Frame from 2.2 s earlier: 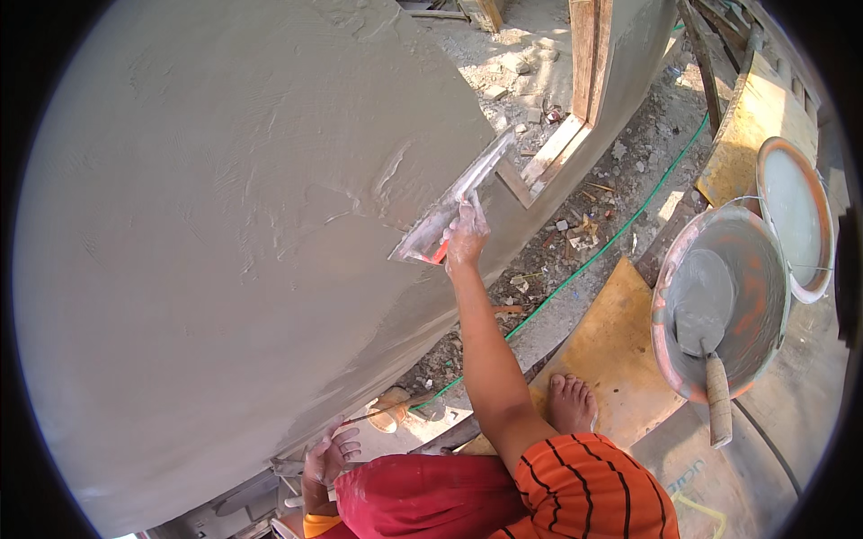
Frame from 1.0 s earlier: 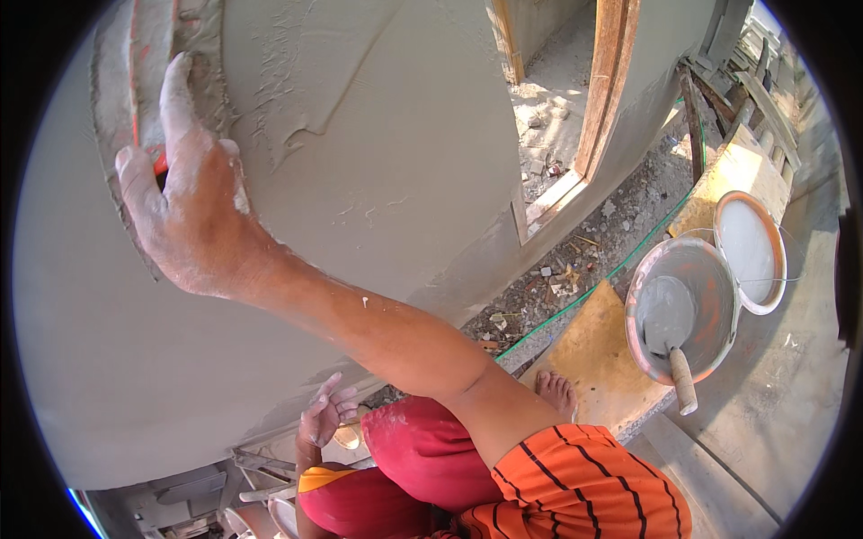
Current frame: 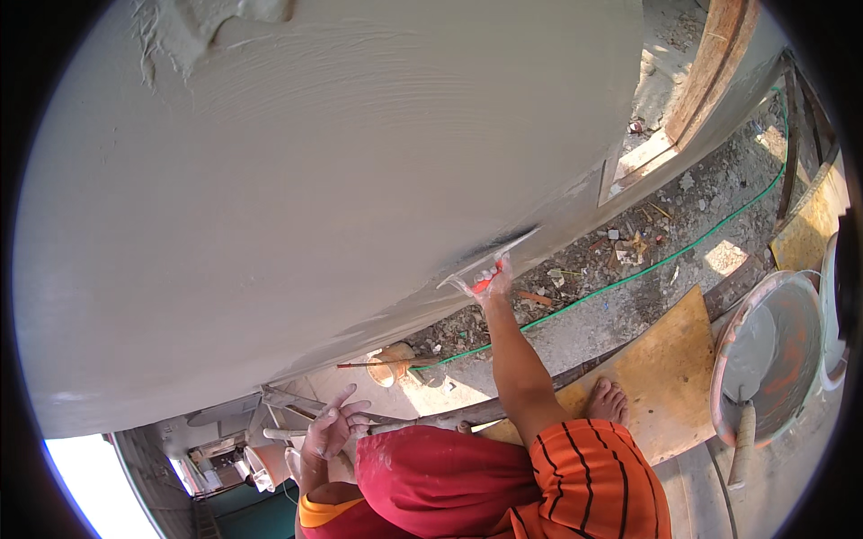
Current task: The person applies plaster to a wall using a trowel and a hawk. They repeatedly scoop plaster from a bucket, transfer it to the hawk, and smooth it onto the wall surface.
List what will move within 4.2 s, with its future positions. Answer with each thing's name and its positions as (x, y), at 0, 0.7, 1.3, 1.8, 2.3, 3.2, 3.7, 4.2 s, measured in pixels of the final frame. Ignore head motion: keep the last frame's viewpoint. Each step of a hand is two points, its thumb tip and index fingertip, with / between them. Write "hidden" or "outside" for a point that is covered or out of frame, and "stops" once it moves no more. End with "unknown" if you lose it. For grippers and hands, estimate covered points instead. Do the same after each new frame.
rectangular plastering trowel with red handle: (487, 261) (266, 358) (514, 297) (540, 264) (521, 234) hidden hidden hidden
left hand: (333, 417)/(353, 394) (354, 448)/(386, 422) (428, 459)/(467, 461) (459, 442)/(492, 431) (482, 476)/(508, 452) (544, 423)/(570, 357) (559, 399)/(570, 333) (599, 409)/(613, 351)
right hand: (501, 253)/(493, 257) (296, 378)/(280, 345) (502, 356)/(513, 353) (575, 261)/(570, 246) (537, 242)/(538, 229) unknown

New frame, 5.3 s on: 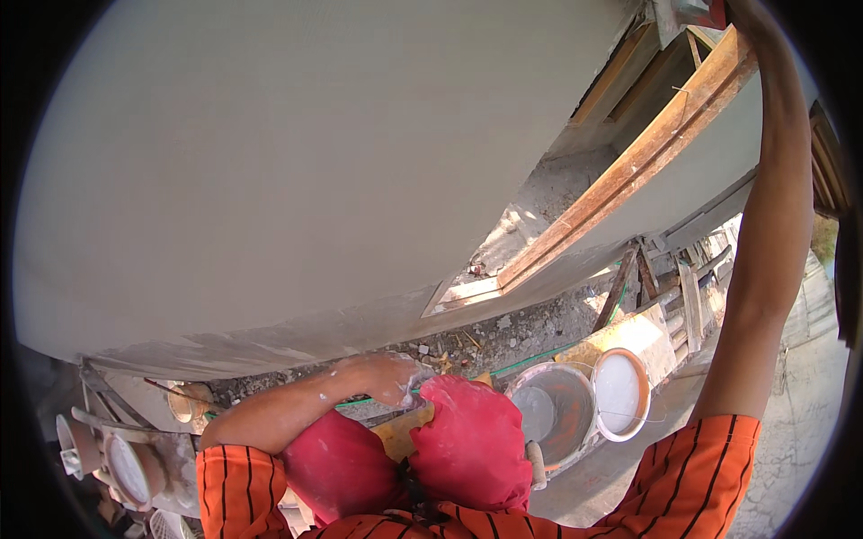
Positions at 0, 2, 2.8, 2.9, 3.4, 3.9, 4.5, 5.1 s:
rectangular plastering trowel with red handle: (681, 16) (663, 54) (573, 196) (589, 162) (419, 283) (447, 315) (528, 43) (416, 84)
left hand: (411, 407)/(426, 380) (405, 398)/(423, 368) (401, 407)/(400, 386) (404, 408)/(405, 386) (404, 421)/(409, 393) (396, 426)/(403, 398) (423, 374)/(444, 351) (401, 390)/(404, 383)

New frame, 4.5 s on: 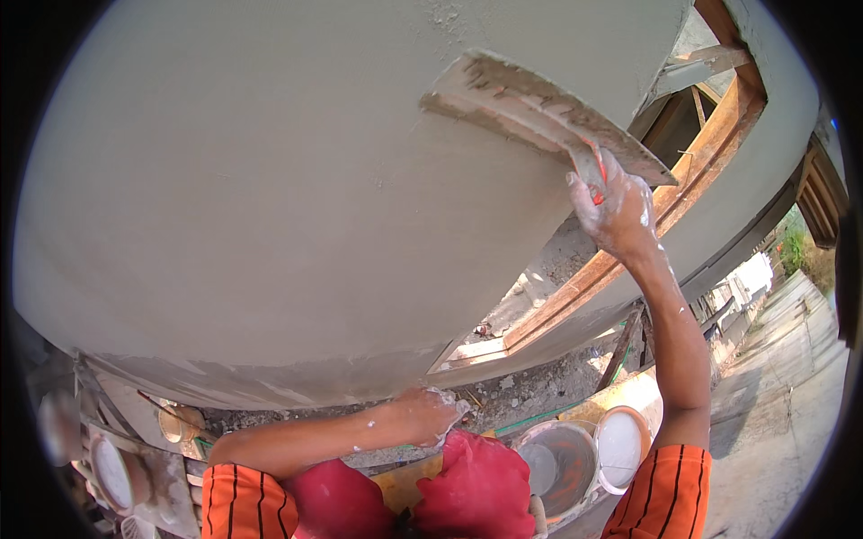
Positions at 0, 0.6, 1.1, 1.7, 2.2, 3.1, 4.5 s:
rectangular plastering trowel with red handle: (550, 119) (450, 155) (422, 283) hidden outside (381, 218) (431, 229)
left hand: (432, 427)/(454, 407) (409, 441)/(413, 435) (469, 404)/(471, 400) (456, 414)/(461, 406) (433, 394)/(436, 390) (436, 395)/(440, 391) (434, 419)/(437, 411)
right hand: (570, 180)/(585, 166) (439, 203)/(434, 213) (435, 300)/(449, 293) unknown

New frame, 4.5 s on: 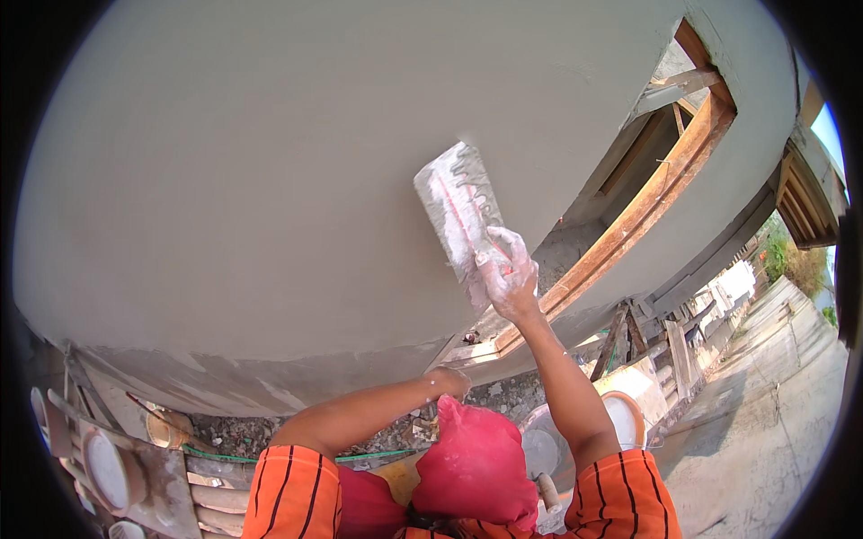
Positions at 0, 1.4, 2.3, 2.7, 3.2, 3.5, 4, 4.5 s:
rectangular plastering trowel with red handle: (462, 220) (466, 286) (682, 3) (705, 15) (536, 232) outside outside (536, 134)
left hand: (450, 404)/(451, 397) (440, 402)/(440, 396) (439, 395)/(442, 389) (437, 398)/(435, 394) (438, 401)/(439, 393) (428, 402)/(430, 396) (436, 388)/(438, 386) (438, 388)/(440, 385)
right hand: (481, 257)/(491, 231) (470, 296)/(470, 284) outside outside (544, 241)/(529, 222) outside outside (580, 137)/(571, 109)

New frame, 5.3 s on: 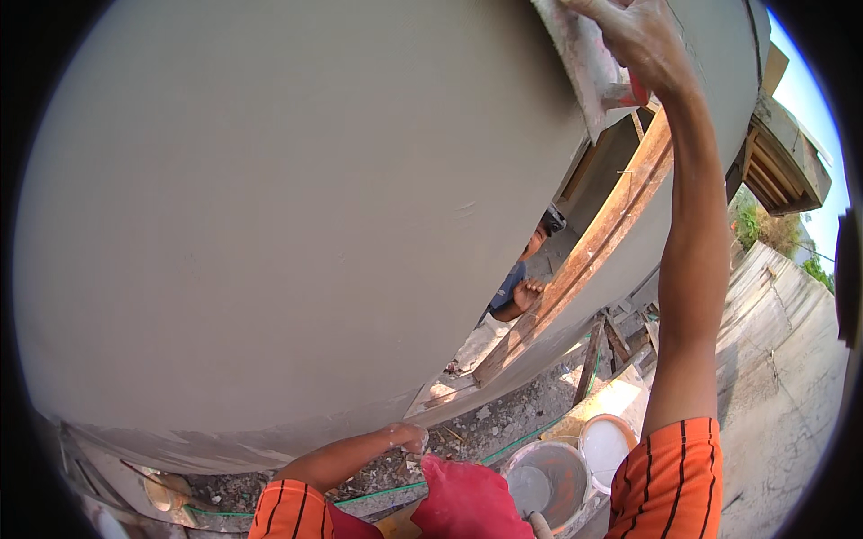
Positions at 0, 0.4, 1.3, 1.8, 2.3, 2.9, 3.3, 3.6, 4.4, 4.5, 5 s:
rectangular plastering trowel with red handle: (583, 54) (411, 345) (377, 285) (416, 391) (581, 165) (401, 394) (382, 392) (534, 16) outside outside (300, 48)
left hand: (415, 453)/(414, 450) (417, 447)/(419, 443) (413, 464)/(413, 461) (424, 472)/(425, 467) (428, 476)/(427, 474) (403, 496)/(400, 493) (443, 495)/(439, 489) (436, 475)/(433, 470) (453, 464)/(453, 459) (454, 460)/(454, 455) (448, 448)/(448, 441)
right hand: (573, 6)/outside (419, 354)/(400, 343) (414, 303)/(399, 275) (433, 399)/(428, 388) (553, 113)/(558, 75) (408, 406)/(404, 402) (412, 398)/(399, 374) outside unknown

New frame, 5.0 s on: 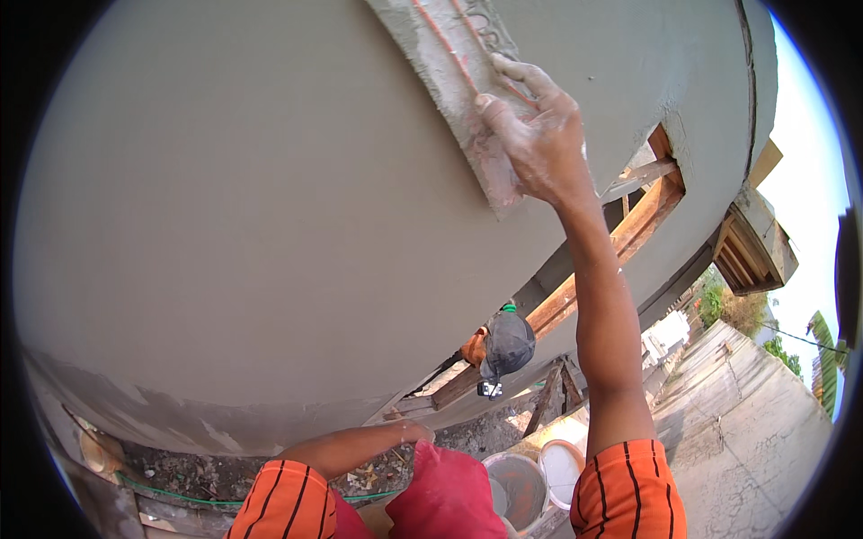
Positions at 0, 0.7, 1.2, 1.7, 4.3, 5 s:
rectangular plastering trowel with red handle: (465, 81) (606, 81) (596, 85) (657, 147) (556, 97) (619, 242)
left hand: (423, 452)/(422, 446) (410, 459)/(406, 453) (416, 463)/(411, 453) (426, 451)/(423, 446) (417, 447)/(418, 439) (403, 486)/(401, 481)
right hand: (489, 97)/(504, 59) (614, 116)/(636, 84) (623, 80)/(630, 68) (652, 163)/(679, 149) (566, 109)/(570, 73) (575, 245)/(586, 205)

